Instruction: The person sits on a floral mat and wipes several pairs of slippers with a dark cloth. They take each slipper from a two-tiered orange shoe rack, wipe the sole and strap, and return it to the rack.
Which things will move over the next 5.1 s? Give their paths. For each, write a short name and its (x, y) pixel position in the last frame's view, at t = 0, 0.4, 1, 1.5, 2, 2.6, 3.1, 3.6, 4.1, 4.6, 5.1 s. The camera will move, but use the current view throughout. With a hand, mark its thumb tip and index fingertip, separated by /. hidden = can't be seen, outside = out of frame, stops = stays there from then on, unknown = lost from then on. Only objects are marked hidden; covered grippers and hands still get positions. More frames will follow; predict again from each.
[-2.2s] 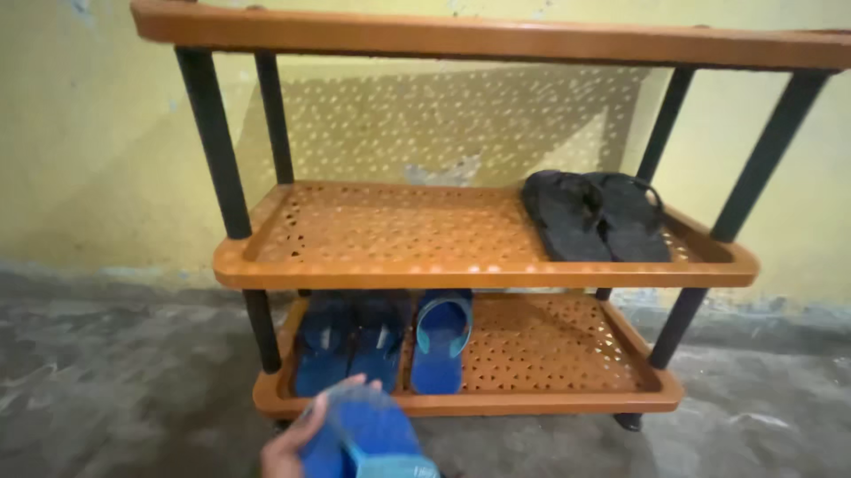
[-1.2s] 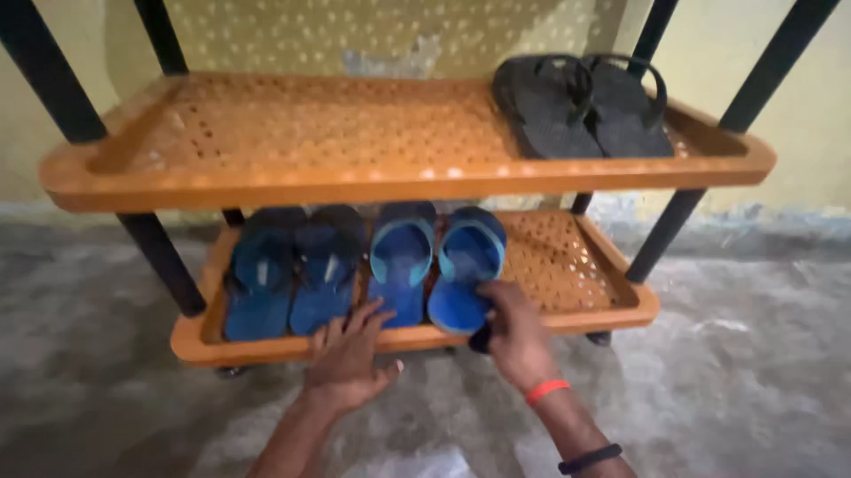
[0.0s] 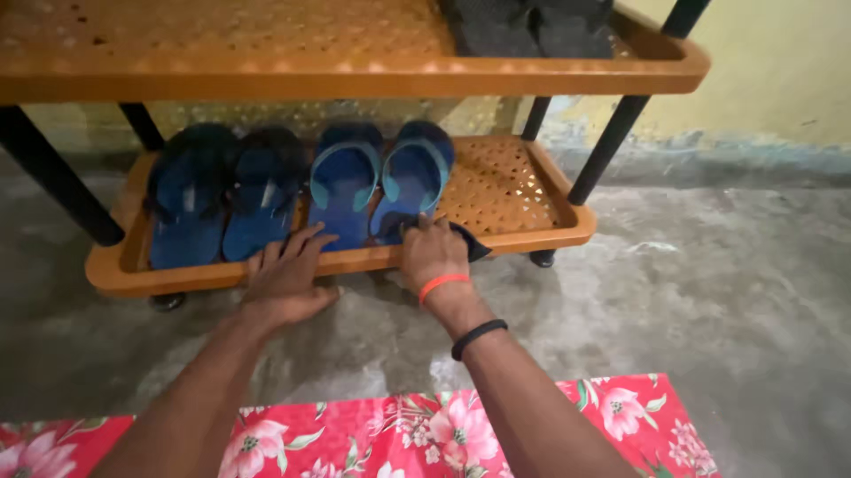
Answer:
blue slipper with teal strap: (411, 183) (392, 202) stops
black slipper: (492, 27) (492, 27) (492, 27) (492, 27) (478, 39) outside (327, 451) (291, 404) (275, 407) (210, 393) (213, 384)
black slipper: (573, 28) (573, 28) (573, 28) (573, 28) outside outside (334, 358) (299, 345) (331, 344) stops
dark cloth: (459, 240) (424, 246) (418, 274) (525, 115) (540, 101) (553, 39) (441, 393) (353, 384) (337, 403) (320, 399) (372, 392)
left hand: (334, 300)/(329, 240) (391, 142)/(378, 140) (306, 77)/(262, 30) (319, 78)/(275, 40) (330, 90)/(286, 55) (309, 87)/(270, 44) (123, 239)/(146, 234) (238, 371)/(227, 367) (231, 367)/(223, 374) (190, 308)/(200, 290) (205, 298)/(225, 287)
right hand: (396, 255)/(408, 237) (394, 289)/(394, 241) (422, 276)/(392, 252) (475, 45)/(535, 28) (517, 31)/(552, 36) outside (421, 397)/(425, 379) (349, 389)/(341, 355) (325, 453)/(319, 386) (312, 445)/(301, 383) (392, 387)/(391, 363)

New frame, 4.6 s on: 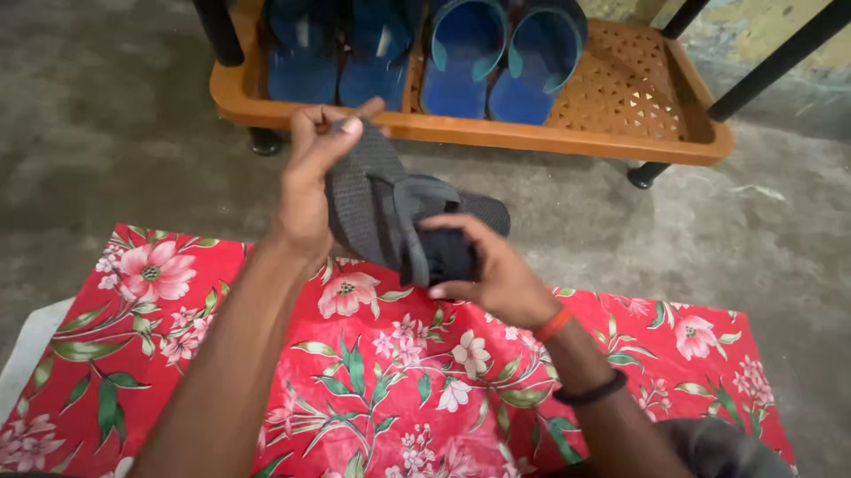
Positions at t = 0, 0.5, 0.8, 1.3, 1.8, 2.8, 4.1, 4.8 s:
black slipper: (376, 210) (389, 197) (392, 199) (392, 200) (385, 201) (390, 204) (383, 200) (385, 196)
dark cloth: (447, 255) (465, 272) (450, 218) (459, 246) (449, 261) stops
left hand: (350, 122)/(350, 110) (366, 114)/(381, 110) (371, 109)/(383, 110) (376, 115)/(385, 110) (364, 119)/(376, 116) (378, 120)/(387, 119) (364, 118)/(373, 117) (369, 118)/(378, 115)
right hand: (435, 295)/(428, 236) (487, 270)/(488, 249) (459, 232)/(468, 195) (460, 253)/(448, 231) (456, 269)/(451, 245) (428, 279)/(422, 258) (428, 274)/(423, 246) (426, 269)/(426, 245)

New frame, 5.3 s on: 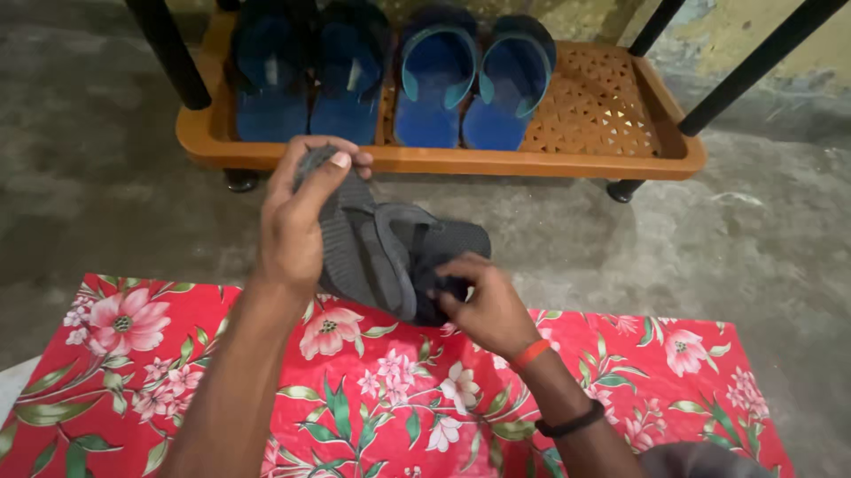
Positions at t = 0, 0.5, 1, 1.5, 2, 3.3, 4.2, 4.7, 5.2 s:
dark cloth: (439, 289) (437, 288) (439, 302) (432, 279) (440, 284) (439, 281) (433, 308) (435, 261) (430, 291)
right hand: (434, 294)/(437, 273) (421, 297)/(423, 285) (437, 303)/(444, 282) (428, 308)/(421, 282) (447, 301)/(448, 277) (449, 300)/(447, 289) (420, 318)/(434, 304) (432, 285)/(428, 250) (427, 304)/(436, 261)

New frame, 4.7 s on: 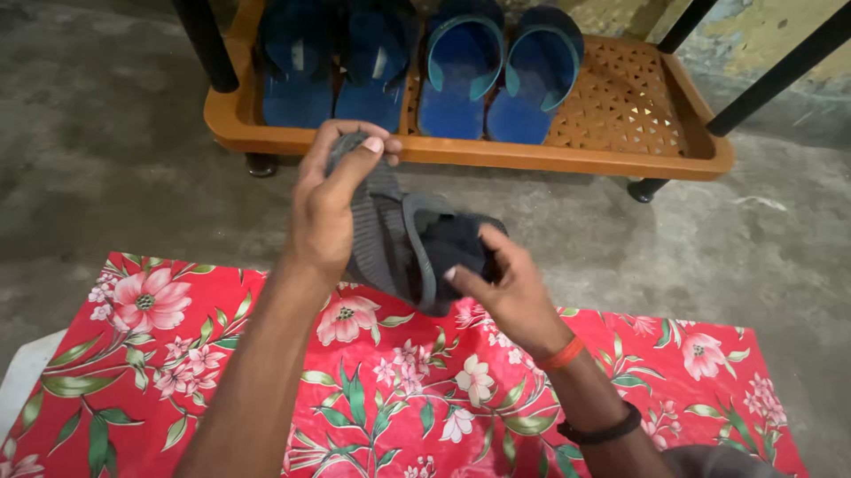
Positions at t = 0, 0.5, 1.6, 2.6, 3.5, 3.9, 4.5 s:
black slipper: (388, 231) (385, 226) (383, 230) (378, 217) (430, 245) (398, 223) (404, 229)
dark cloth: (456, 252) (448, 282) (445, 287) (411, 274) (511, 232) (449, 231) (451, 269)
left hand: (371, 146)/(383, 142) (369, 145)/(381, 142) (377, 152)/(390, 145) (385, 162)/(388, 146) (444, 183)/(447, 162) (381, 136)/(380, 131) (386, 136)/(385, 132)
right hand: (452, 275)/(449, 241) (445, 295)/(455, 252) (447, 309)/(452, 292) (452, 340)/(439, 309) (524, 260)/(523, 241) (459, 283)/(465, 251) (442, 299)/(433, 273)

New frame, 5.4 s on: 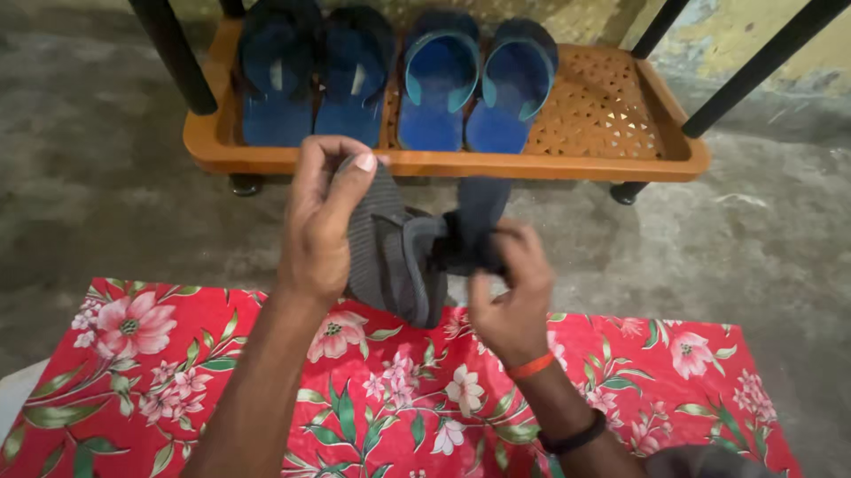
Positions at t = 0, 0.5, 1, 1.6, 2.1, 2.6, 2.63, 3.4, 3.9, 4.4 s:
dark cloth: (476, 228) (461, 264) (442, 301) (445, 316) (440, 316) (439, 300) (439, 299) (452, 298) (446, 294) (479, 249)
left hand: (360, 166)/(363, 162) (361, 162)/(364, 158) (358, 163)/(361, 159) (351, 161)/(357, 159) (354, 160)/(357, 158) (354, 160)/(357, 160) (355, 160)/(357, 160) (357, 160)/(363, 158) (338, 156)/(344, 153) (332, 162)/(338, 160)
right hand: (475, 273)/(481, 242) (439, 281)/(457, 285) (423, 311)/(428, 281) (433, 325)/(442, 304) (424, 314)/(429, 297) (422, 311)/(423, 286) (422, 314)/(423, 286) (452, 320)/(445, 294) (460, 309)/(455, 286) (475, 262)/(484, 247)

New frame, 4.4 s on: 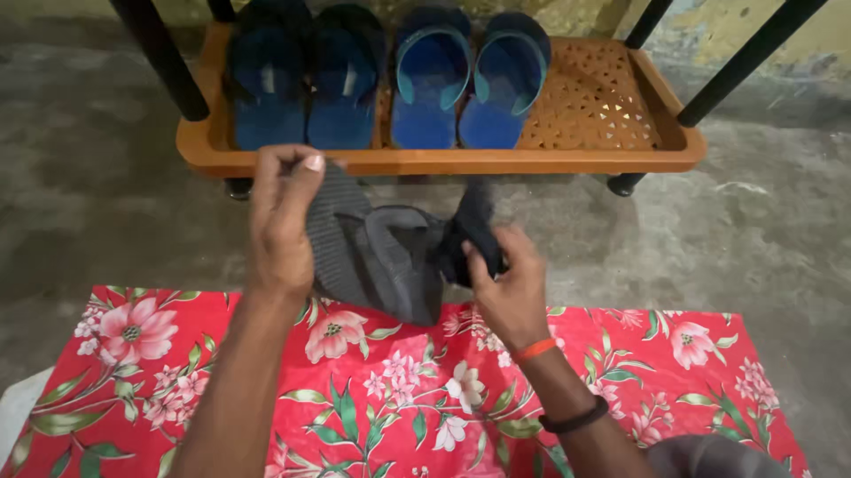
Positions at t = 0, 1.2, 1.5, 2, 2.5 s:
black slipper: (370, 250) (350, 235) (422, 219) (567, 151) (564, 104)
dark cloth: (468, 242) (467, 256) (540, 232) (634, 144) (617, 126)
left hand: (310, 160)/(317, 158) outside outside (351, 130)/(288, 2) (544, 218)/(509, 120)
right hand: (465, 255)/(474, 240) (472, 251)/(473, 232) (524, 246)/(525, 226) (621, 132)/(608, 133) (571, 207)/(607, 127)

